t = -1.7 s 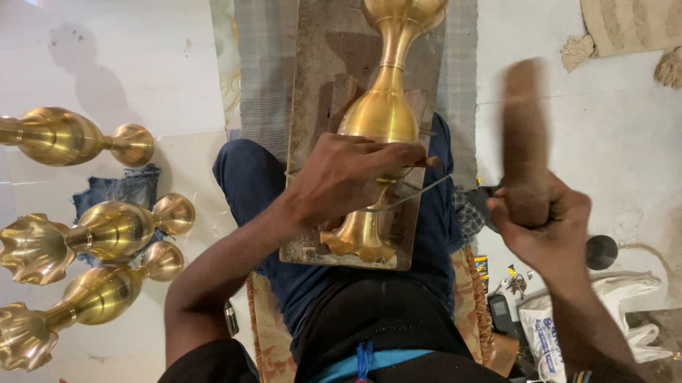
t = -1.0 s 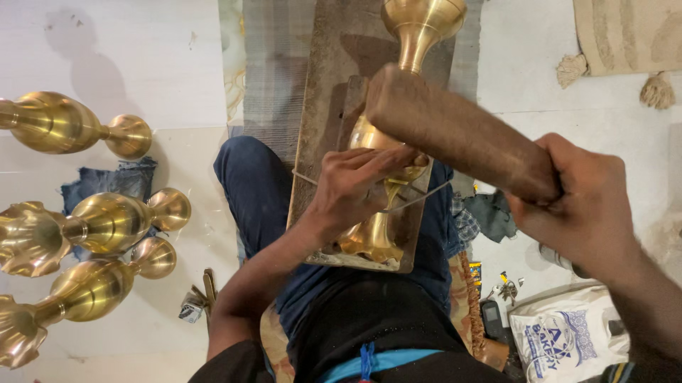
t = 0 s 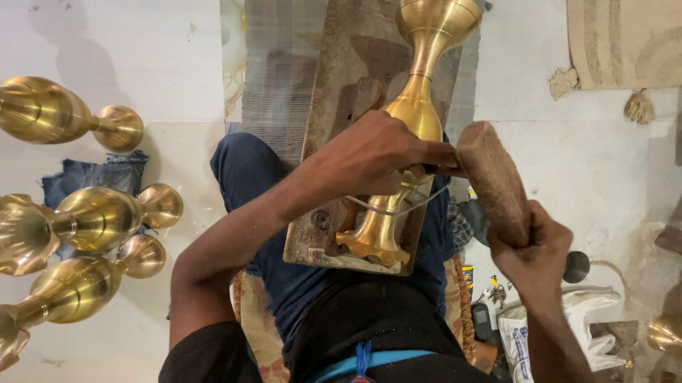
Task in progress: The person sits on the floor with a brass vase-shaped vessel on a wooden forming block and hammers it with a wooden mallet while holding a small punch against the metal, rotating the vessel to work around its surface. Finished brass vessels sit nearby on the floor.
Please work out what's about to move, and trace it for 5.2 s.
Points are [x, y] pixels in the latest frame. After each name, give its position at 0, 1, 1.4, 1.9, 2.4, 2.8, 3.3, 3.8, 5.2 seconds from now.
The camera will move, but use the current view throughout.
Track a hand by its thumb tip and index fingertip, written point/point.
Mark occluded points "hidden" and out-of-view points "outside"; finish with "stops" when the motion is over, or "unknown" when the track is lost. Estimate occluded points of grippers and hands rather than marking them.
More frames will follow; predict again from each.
wooden mallet: [494, 183] [444, 145] [459, 173] [553, 161] [447, 145] [422, 131] [405, 150] [495, 143] [397, 139]
small metal punch: [442, 170] hidden hidden [428, 165] hidden hidden hidden [406, 162] hidden
left hand: [407, 166]/[457, 156] [377, 177]/[398, 149] [380, 184]/[407, 166] [407, 179]/[437, 154] [396, 184]/[411, 148] [376, 159]/[378, 149] [365, 176]/[380, 156] [387, 176]/[409, 150] [355, 160]/[367, 159]
right hand: [493, 227]/[499, 218] [533, 196]/[533, 164] [501, 219]/[512, 200] [490, 209]/[505, 206] [512, 196]/[523, 177] [513, 189]/[522, 163] [491, 185]/[500, 164] [500, 197]/[520, 181] [485, 174]/[492, 150]

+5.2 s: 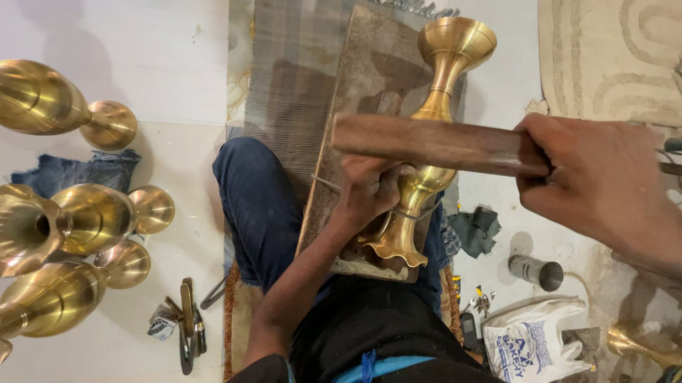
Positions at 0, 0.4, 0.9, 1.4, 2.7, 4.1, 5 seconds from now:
wooden mallet: [442, 144] [464, 126] [414, 123] [521, 139] [568, 150] [551, 246] [482, 213]
small metal punch: hidden [408, 156] [400, 159] [316, 173] hidden hidden [516, 165]
brass vase with fluted rim: [424, 151] [424, 151] [424, 151] [424, 151] [446, 193] [394, 256] [394, 256]
gray cord loop: [405, 215] [405, 215] [405, 215] [405, 215] [433, 149] [392, 200] [392, 200]
left hand: [398, 162]/[415, 160] [399, 152]/[408, 144] [396, 146]/[404, 146] [316, 173]/[316, 159] [460, 297]/[405, 243] [388, 219]/[380, 225] [489, 161]/[534, 158]
right hand: [527, 176]/[535, 155] [525, 182]/[533, 154] [519, 162]/[519, 136] [472, 178]/[478, 179] [516, 179]/[527, 177] [452, 237]/[465, 234] [462, 251]/[471, 249]

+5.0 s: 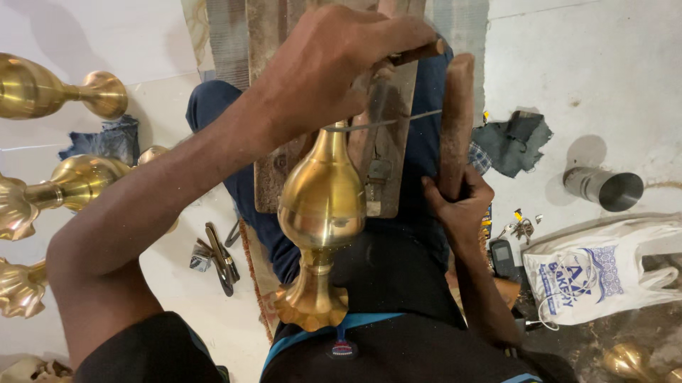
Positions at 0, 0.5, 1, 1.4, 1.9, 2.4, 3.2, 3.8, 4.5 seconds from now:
wooden mallet: [456, 128] [521, 123] [495, 117] [463, 114] [490, 134] [486, 126] [491, 110] [552, 144] [515, 92]
small metal punch: [418, 53] [453, 72] [440, 81] [440, 76] [429, 87] [415, 46] [427, 63] [399, 85] [394, 51]
left hand: [384, 54]/[432, 34] [411, 66]/[449, 50] [400, 83]/[429, 61] [398, 79]/[434, 57] [384, 87]/[421, 68] [365, 61]/[420, 22] [381, 65]/[425, 42] [363, 85]/[393, 61] [356, 52]/[402, 28]
right hand: [428, 181]/[443, 177] [455, 168]/[466, 174] [459, 161]/[475, 164] [449, 166]/[459, 165] [452, 162]/[461, 167] [436, 173]/[448, 167] [470, 155]/[488, 159] [470, 166]/[487, 167] [455, 154]/[473, 150]

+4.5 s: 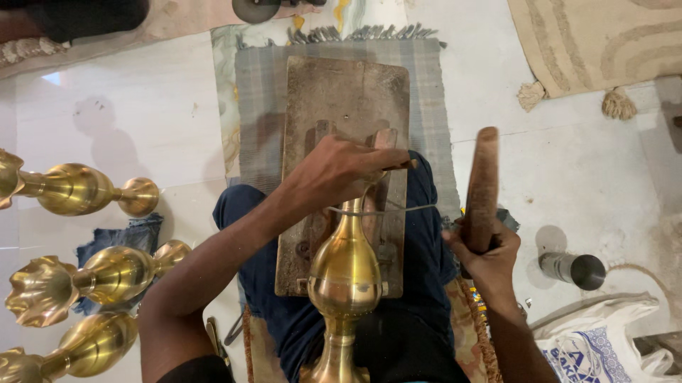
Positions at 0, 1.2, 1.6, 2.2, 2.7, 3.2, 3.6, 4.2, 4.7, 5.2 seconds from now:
wooden mallet: [482, 189] [443, 192] [492, 185] [440, 184] [447, 190] [448, 181] [439, 167] [427, 183] [453, 152] [426, 149]
small metal punch: [403, 165] [373, 154] [387, 165] [364, 163] [360, 160] [369, 163] [348, 162] [341, 166] [352, 159] [335, 155]
left hand: [379, 165]/[407, 153] [366, 171]/[375, 150] [349, 168]/[385, 153] [345, 177]/[364, 156] [356, 180]/[353, 153] [359, 182]/[373, 156] [336, 177]/[346, 152] [335, 170]/[345, 158] [337, 169]/[346, 148] [330, 176]/[329, 144]
right hand: [448, 232]/[461, 229] [449, 235]/[458, 221] [468, 225]/[477, 219] [476, 223]/[484, 209] [466, 229]/[474, 214] [476, 209]/[487, 199] [480, 203]/[490, 194] [481, 207]/[487, 196] [469, 189]/[479, 177] [474, 178]/[484, 166]

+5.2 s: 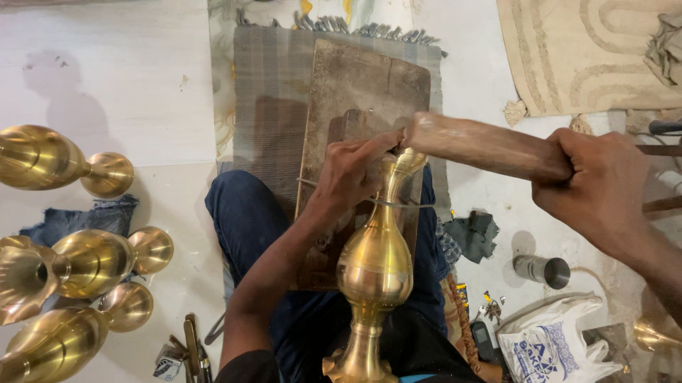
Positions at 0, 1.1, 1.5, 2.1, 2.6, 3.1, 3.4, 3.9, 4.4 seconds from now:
wooden mallet: [490, 147] [469, 153] [506, 126] [472, 137] [462, 154] [491, 120] [466, 124] [431, 130] [419, 149]
small metal punch: [400, 144] [396, 143] [395, 143] [383, 149] [383, 147] [383, 145] [377, 147] [345, 144] [312, 141]
left hand: [385, 166]/[400, 131] [372, 163]/[385, 135] [383, 161]/[401, 131] [370, 156]/[384, 131] [363, 160]/[374, 143] [364, 160]/[385, 134] [366, 151]/[382, 135] [358, 152]/[364, 143] [326, 142]/[317, 126]
right hand: [540, 177]/[553, 167] [545, 182]/[556, 170] [517, 173]/[533, 160] [543, 176]/[555, 158] [532, 177]/[546, 160] [524, 159]/[543, 149] [532, 163]/[545, 150] [518, 158]/[526, 132] [476, 175]/[481, 161]

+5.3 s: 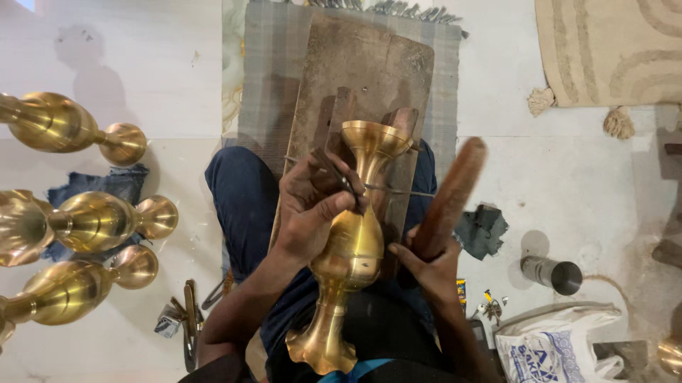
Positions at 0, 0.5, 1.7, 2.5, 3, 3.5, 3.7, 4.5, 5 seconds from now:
wooden mallet: [448, 202] [450, 214] [502, 201] [472, 192] [507, 186] [462, 185] [464, 186] [441, 135] [433, 139]
small metal punch: [339, 179] [437, 132] [447, 155] [435, 142] [430, 146] [409, 147] [413, 133] [401, 132] hidden
left hand: [345, 200]/[343, 172] [410, 145]/[444, 125] [423, 146]/[457, 149] [412, 138]/[447, 132] [402, 138]/[436, 135] [393, 141]/[422, 141] [405, 147]/[422, 124] [370, 136]/[417, 118] [364, 144]/[397, 122]
right hand: [394, 247]/[407, 242] [414, 250]/[423, 247] [455, 228]/[468, 226] [438, 235]/[450, 227] [461, 219]/[472, 219] [461, 221]/[476, 222] [445, 226]/[458, 222] [465, 186]/[481, 173] [460, 190]/[471, 172]

